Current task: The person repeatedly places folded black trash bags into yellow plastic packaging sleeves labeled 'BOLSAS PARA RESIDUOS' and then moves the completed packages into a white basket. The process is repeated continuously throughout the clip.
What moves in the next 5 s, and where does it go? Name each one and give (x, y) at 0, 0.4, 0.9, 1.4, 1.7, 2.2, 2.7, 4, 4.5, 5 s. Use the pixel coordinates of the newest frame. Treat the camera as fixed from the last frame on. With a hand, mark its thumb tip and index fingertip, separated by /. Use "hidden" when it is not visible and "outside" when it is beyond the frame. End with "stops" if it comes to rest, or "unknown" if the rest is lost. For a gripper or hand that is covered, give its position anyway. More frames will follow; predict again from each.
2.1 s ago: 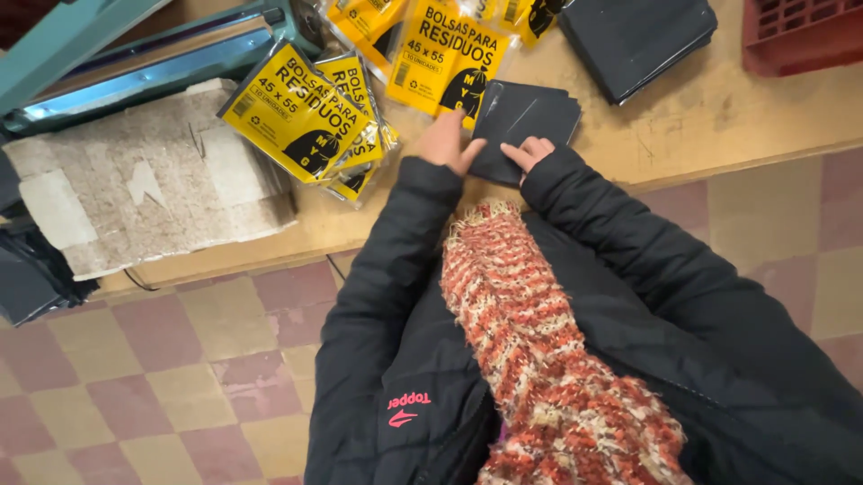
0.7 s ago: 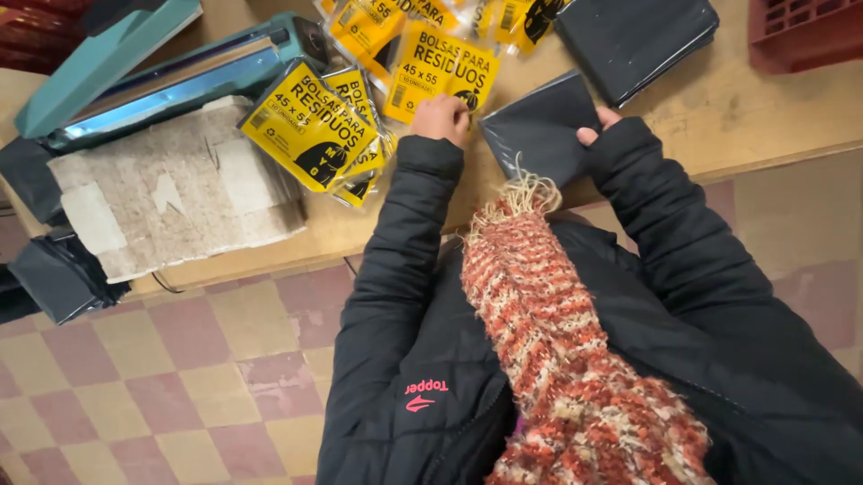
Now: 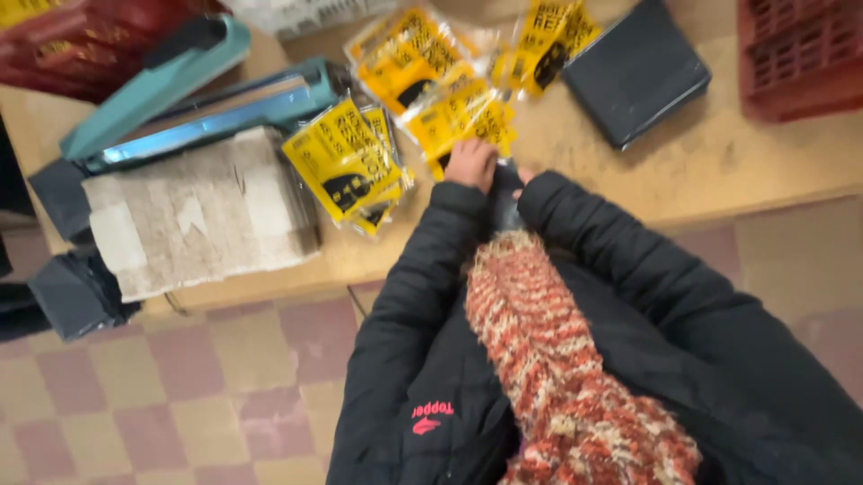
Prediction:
folded black trash bags: (504, 197) (494, 201) (495, 206) (500, 212) (501, 212) (483, 95) hidden hidden hidden hidden
yellow printed packaging sleeve: (461, 124) (466, 137) (483, 147) (488, 153) (494, 186) (477, 78) (463, 133) (382, 101) (416, 101) (412, 107)
stack of filled yellow packages: (345, 162) (345, 162) (345, 162) (345, 162) (345, 162) (345, 162) (345, 162) (419, 156) (425, 167) (427, 179)
left hand: (495, 158)/(495, 152) (457, 198)/(435, 174) (444, 200)/(439, 202) (451, 203)/(450, 206) (464, 244)/(458, 244) (417, 115)/(421, 121) (448, 166)/(435, 156) (393, 135)/(360, 100) (408, 129)/(406, 99) (411, 141)/(401, 107)
right hand: (515, 196)/(519, 173) (516, 156)/(517, 149) (530, 172)/(529, 172) (536, 181)/(536, 181) (543, 211)/(544, 214) (553, 49)/(556, 62) (478, 111)/(480, 132) (453, 156)/(455, 134) (456, 172)/(460, 148) (463, 174)/(466, 154)

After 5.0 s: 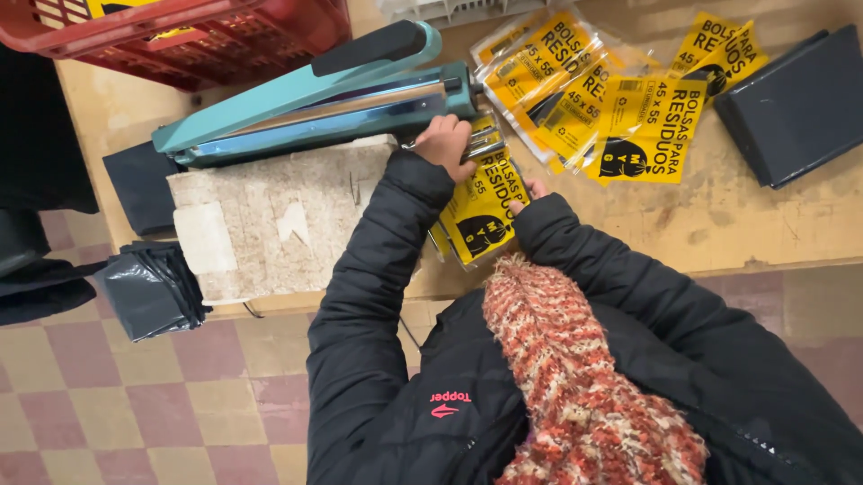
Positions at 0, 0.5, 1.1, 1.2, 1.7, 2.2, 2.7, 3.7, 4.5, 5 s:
yellow printed packaging sleeve: (479, 140) (470, 143) (474, 166) (469, 167) (471, 175) (458, 180) (439, 194) hidden hidden hidden
stack of filled yellow packages: (479, 205) (481, 212) (492, 225) (489, 223) (492, 222) (482, 221) (464, 225) (401, 195) (448, 212) (461, 189)
left hand: (471, 169)/(467, 139) (469, 183)/(443, 146) (483, 198)/(444, 170) (478, 193)/(442, 174) (473, 209)/(455, 187) (464, 211)/(462, 196) (456, 226)/(451, 203) (395, 197)/(403, 183) (436, 210)/(448, 193) (429, 190)/(428, 158)
right hand: (510, 205)/(515, 188) (513, 203)/(515, 182) (493, 195)/(477, 166) (495, 194)/(480, 159) (483, 149)/(476, 116) unknown

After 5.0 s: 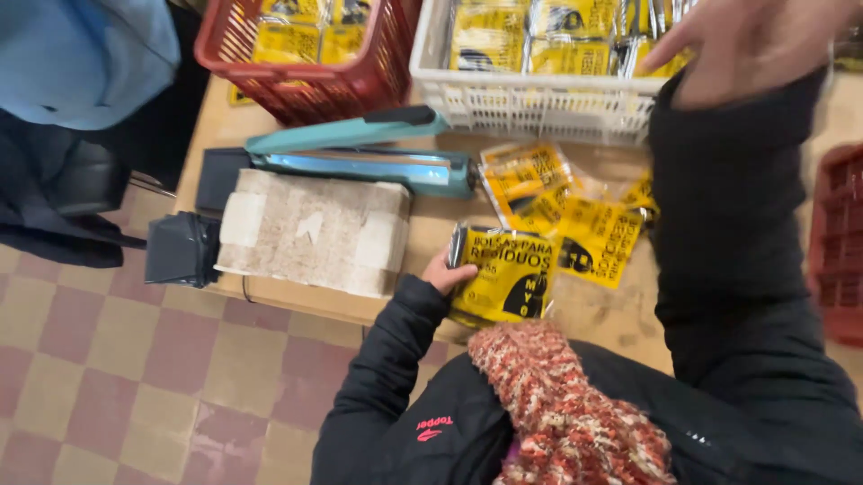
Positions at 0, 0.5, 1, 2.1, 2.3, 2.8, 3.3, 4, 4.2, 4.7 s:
stack of filled yellow packages: (506, 275) (522, 279) (527, 291) (769, 5) (751, 44) hidden hidden hidden hidden hidden
folded black trash bags: hidden hidden hidden hidden hidden hidden (711, 242) (585, 300) (584, 304) (563, 298)
yellow printed packaging sleeve: (593, 240) (593, 240) (593, 240) (593, 240) (593, 240) (593, 240) (564, 215) (547, 215) (540, 212) (482, 241)
left hand: (474, 271)/(477, 246) (493, 282)/(492, 256) (493, 286)/(488, 252) (522, 232)/(537, 227) (502, 256)/(519, 250) (574, 270)/(570, 255) (544, 211)/(529, 193) (542, 250)/(545, 244) (537, 243)/(538, 237) (493, 271)/(491, 262)
right hand: (596, 124)/(612, 81) outside (482, 256)/(442, 198) (768, 54)/(761, 23) (737, 65)/(734, 41) (705, 194)/(709, 192) (673, 262)/(683, 238) (610, 301)/(607, 287) (611, 305)/(607, 292) (592, 296)/(585, 281)

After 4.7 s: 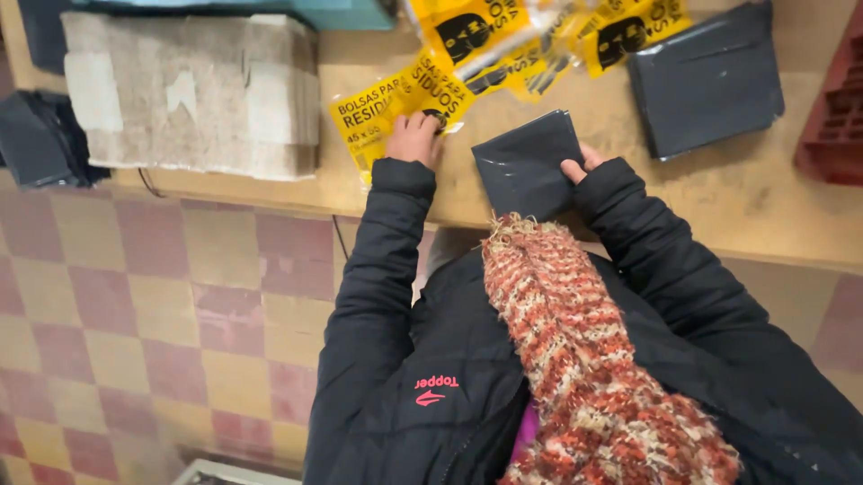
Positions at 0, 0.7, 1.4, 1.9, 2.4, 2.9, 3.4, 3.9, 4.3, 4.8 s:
folded black trash bags: (529, 166) (513, 157) (537, 165) (495, 172) (493, 169) (481, 184) (470, 170) (481, 178) (498, 182) (489, 177)
yellow printed packaging sleeve: (426, 94) (437, 79) (445, 87) (451, 88) (451, 95) (439, 106) (427, 110) (455, 122) (489, 143) (476, 130)
yellow printed packaging sleeve: (371, 124) (341, 147) stops
left hand: (441, 138)/(437, 127) (456, 122)/(451, 119) (467, 126)/(461, 118) (482, 143)/(469, 114) (478, 127)/(472, 123) (463, 165)/(462, 153) (419, 182)/(414, 179) (433, 170)/(434, 171) (457, 197)/(457, 205) (435, 164)/(440, 178)
right hand: (563, 163)/(557, 140) (543, 152)/(541, 137) (567, 156)/(561, 140) (512, 162)/(514, 144) (501, 169)/(504, 139) (503, 155)/(514, 137) (488, 120)/(486, 121) (509, 140)/(514, 138) (541, 175)/(536, 183) (528, 128)/(529, 132)

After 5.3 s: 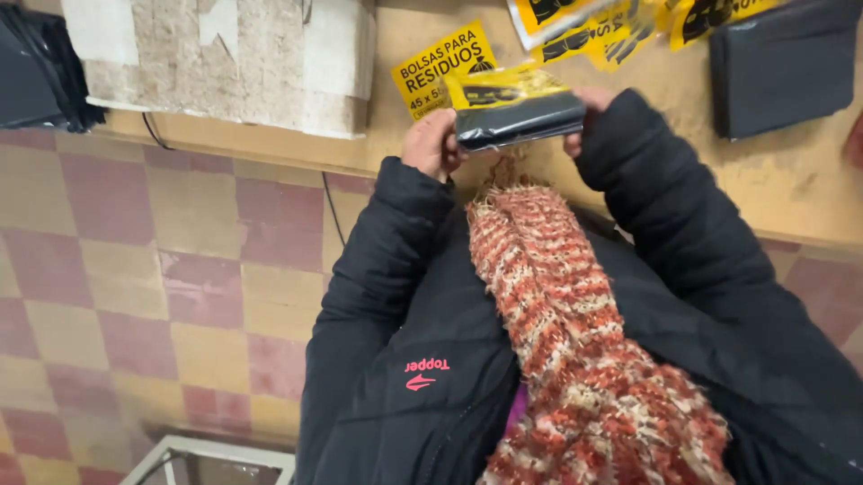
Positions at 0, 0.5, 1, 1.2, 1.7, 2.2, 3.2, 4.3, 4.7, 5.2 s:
folded black trash bags: (519, 120) (527, 123) (511, 109) (503, 103) hidden hidden hidden hidden hidden hidden
yellow printed packaging sleeve: (510, 94) (528, 111) (534, 81) (503, 99) outside (466, 52) (434, 70) stops
yellow printed packaging sleeve: (442, 70) (442, 70) (442, 70) (442, 70) (508, 104) (634, 55) (550, 30) (554, 59) (546, 63) (563, 67)
folded black trash bags: hidden hidden hidden hidden hidden hidden (628, 144) (627, 139) (624, 150) (576, 152)
left hand: (444, 123)/(446, 146) (460, 118)/(464, 129) (512, 127)/(509, 116) (466, 99)/(463, 93) (406, 0)/(413, 2) (460, 109)/(469, 104) (597, 126)/(598, 104) (558, 93)/(554, 94) (548, 106)/(548, 105) (573, 133)/(572, 93)
right hand: (560, 144)/(553, 129) (604, 104)/(603, 107) (555, 98)/(548, 115) (554, 83)/(545, 99) (514, 89)/(519, 71) (670, 83)/(694, 69) (594, 205)/(590, 169) (657, 150)/(656, 135) (664, 156)/(663, 140) (607, 152)/(611, 129)

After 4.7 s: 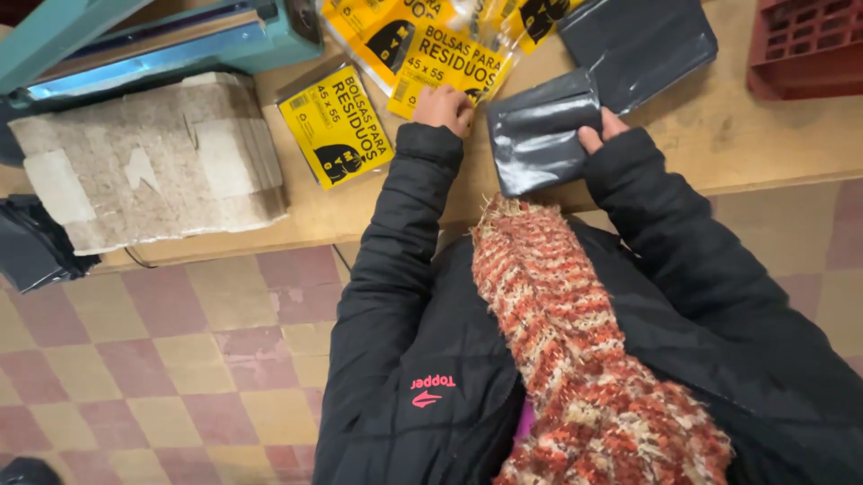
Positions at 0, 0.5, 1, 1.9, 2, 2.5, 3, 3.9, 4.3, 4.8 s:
yellow printed packaging sleeve: (446, 74) (451, 77) (423, 82) (435, 106) (433, 104) (445, 95) (453, 113) (479, 139) (453, 116) (462, 182)
folded black trash bags: (543, 133) (505, 147) (492, 153) (496, 162) (484, 170) (486, 166) (489, 174) (496, 177) (491, 173) (473, 185)
left hand: (467, 111)/(468, 110) (490, 132)/(474, 95) (480, 105)/(478, 99) (479, 168)/(476, 155) (428, 169)/(414, 160) (430, 167)/(433, 171) (440, 181)/(438, 180) (454, 205)/(453, 202) (433, 185)/(435, 198) (414, 210)/(418, 219)
right hand: (582, 129)/(579, 112) (533, 138)/(532, 114) (505, 151)/(504, 115) (517, 126)/(523, 116) (521, 108)/(516, 104) (511, 113)/(510, 113) (523, 138)/(517, 129) (538, 175)/(541, 171) (532, 128)/(538, 130) (526, 151)/(535, 153)

